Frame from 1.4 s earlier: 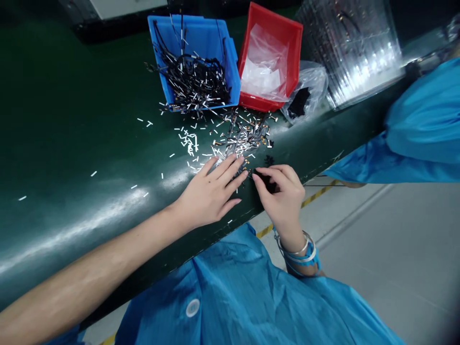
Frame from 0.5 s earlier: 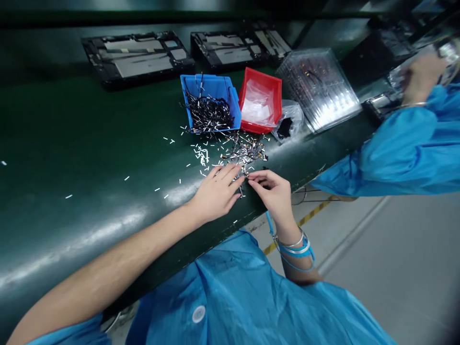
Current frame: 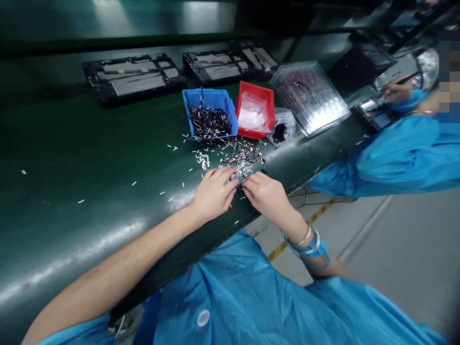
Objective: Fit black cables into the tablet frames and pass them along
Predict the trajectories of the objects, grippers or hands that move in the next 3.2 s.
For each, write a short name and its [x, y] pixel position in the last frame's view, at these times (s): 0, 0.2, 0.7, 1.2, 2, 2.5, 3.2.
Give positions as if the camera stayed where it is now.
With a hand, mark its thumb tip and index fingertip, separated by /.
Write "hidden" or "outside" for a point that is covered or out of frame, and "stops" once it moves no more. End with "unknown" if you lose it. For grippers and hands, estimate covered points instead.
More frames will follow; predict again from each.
thin black cable: hidden hidden [247, 169] [235, 166] [218, 162] [218, 167] [218, 162]
left hand: [234, 188]/[238, 182] [232, 188]/[237, 182] [240, 176]/[242, 185] [210, 155]/[209, 167] [210, 160]/[212, 161] [219, 168]/[227, 171] [216, 171]/[224, 160]
right hand: [244, 185]/[243, 190] [251, 182]/[249, 187] [261, 166]/[252, 172] [244, 160]/[238, 163] [223, 155]/[225, 159] [221, 158]/[220, 161] [225, 158]/[219, 160]

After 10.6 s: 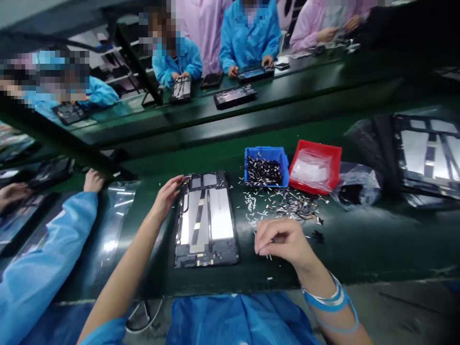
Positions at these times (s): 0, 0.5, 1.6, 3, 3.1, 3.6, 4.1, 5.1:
black tablet frame with silver panels: [206, 218] [202, 234] [202, 246] [206, 242] [206, 242] [206, 242] [206, 242] [187, 232]
thin black cable: [264, 249] [225, 243] [192, 236] [191, 230] [191, 231] [190, 228] [193, 228] [169, 215]
left hand: [181, 180]/[184, 178] [183, 185]/[189, 186] [179, 276]/[185, 256] [190, 272]/[195, 245] [191, 272]/[196, 245] [191, 271]/[196, 246] [191, 271]/[196, 246] [163, 281]/[154, 245]
right hand: [257, 253]/[261, 252] [225, 248]/[232, 243] [190, 239]/[187, 232] [188, 226]/[193, 228] [188, 226]/[193, 228] [193, 220]/[190, 218] [204, 228]/[195, 224] [216, 255]/[223, 225]

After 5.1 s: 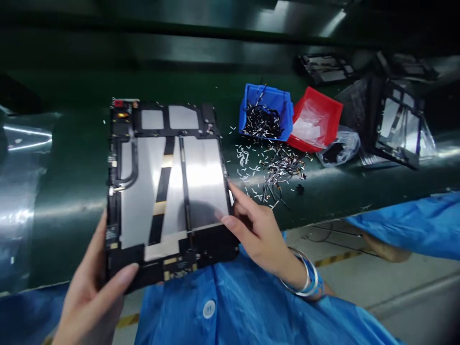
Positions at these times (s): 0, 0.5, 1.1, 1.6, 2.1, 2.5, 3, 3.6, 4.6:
black tablet frame with silver panels: [170, 190] [114, 126] [59, 61] stops
thin black cable: hidden hidden [281, 177] [275, 145] [257, 148] [232, 169] [244, 170] [241, 166] [239, 175]
right hand: [220, 215]/[220, 179] [302, 190]/[296, 191] [288, 179]/[282, 181] [281, 137]/[278, 141] [264, 136]/[262, 142] [229, 183]/[223, 183] [249, 161]/[245, 163] [258, 161]/[248, 159] [261, 161]/[250, 154]

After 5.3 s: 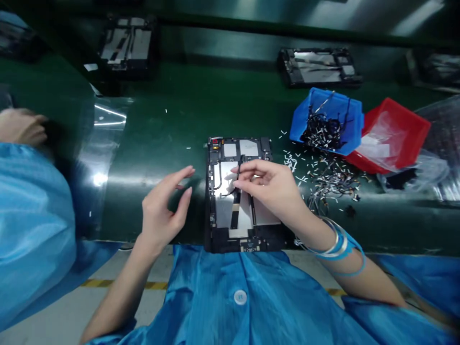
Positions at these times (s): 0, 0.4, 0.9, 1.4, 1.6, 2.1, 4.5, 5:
black tablet frame on a dark sheet: [319, 67] [319, 67] [319, 67] [319, 67] [319, 67] [319, 67] [245, 54] [259, 64]
thin black cable: [236, 182] [219, 181] [219, 182] [220, 179] [220, 178] [220, 178] hidden hidden
left hand: [189, 189]/[193, 167] [196, 211]/[210, 195] [198, 211]/[213, 196] [221, 218]/[223, 189] [222, 218]/[223, 188] [220, 215]/[222, 188] [213, 44]/[207, 32] [225, 48]/[217, 51]
right hand: [232, 183]/[231, 174] [217, 182]/[214, 172] [220, 171]/[223, 174] [227, 167]/[225, 168] [229, 173]/[225, 176] [234, 182]/[223, 179] [282, 177]/[270, 172] [287, 176]/[272, 175]

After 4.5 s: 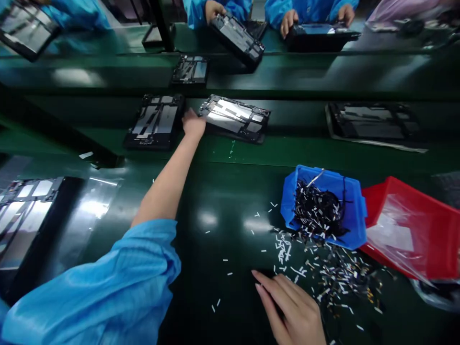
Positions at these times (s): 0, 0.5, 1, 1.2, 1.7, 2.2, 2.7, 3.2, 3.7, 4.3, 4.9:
black tablet frame on a dark sheet: [235, 116] [249, 125] [251, 121] [253, 120] [203, 201] [221, 289] [234, 302] stops
thin black cable: hidden hidden hidden hidden hidden hidden [349, 308] [261, 320] [257, 329] [259, 334] outside
left hand: [202, 118]/[198, 108] [212, 121]/[206, 122] [233, 116]/[225, 115] [234, 111]/[228, 115] [179, 232]/[164, 209] outside/[171, 320] outside/[224, 320] [263, 342]/[267, 333] [258, 338]/[269, 334] outside/[277, 326] outside/[246, 321]
right hand: [265, 287]/[251, 275] [270, 292]/[254, 281] [274, 291]/[256, 282] [277, 292]/[257, 284] [282, 307]/[264, 296] [305, 294]/[294, 290] [354, 294]/[340, 290] outside/[255, 343] [301, 333]/[284, 325] [302, 320]/[292, 319] outside

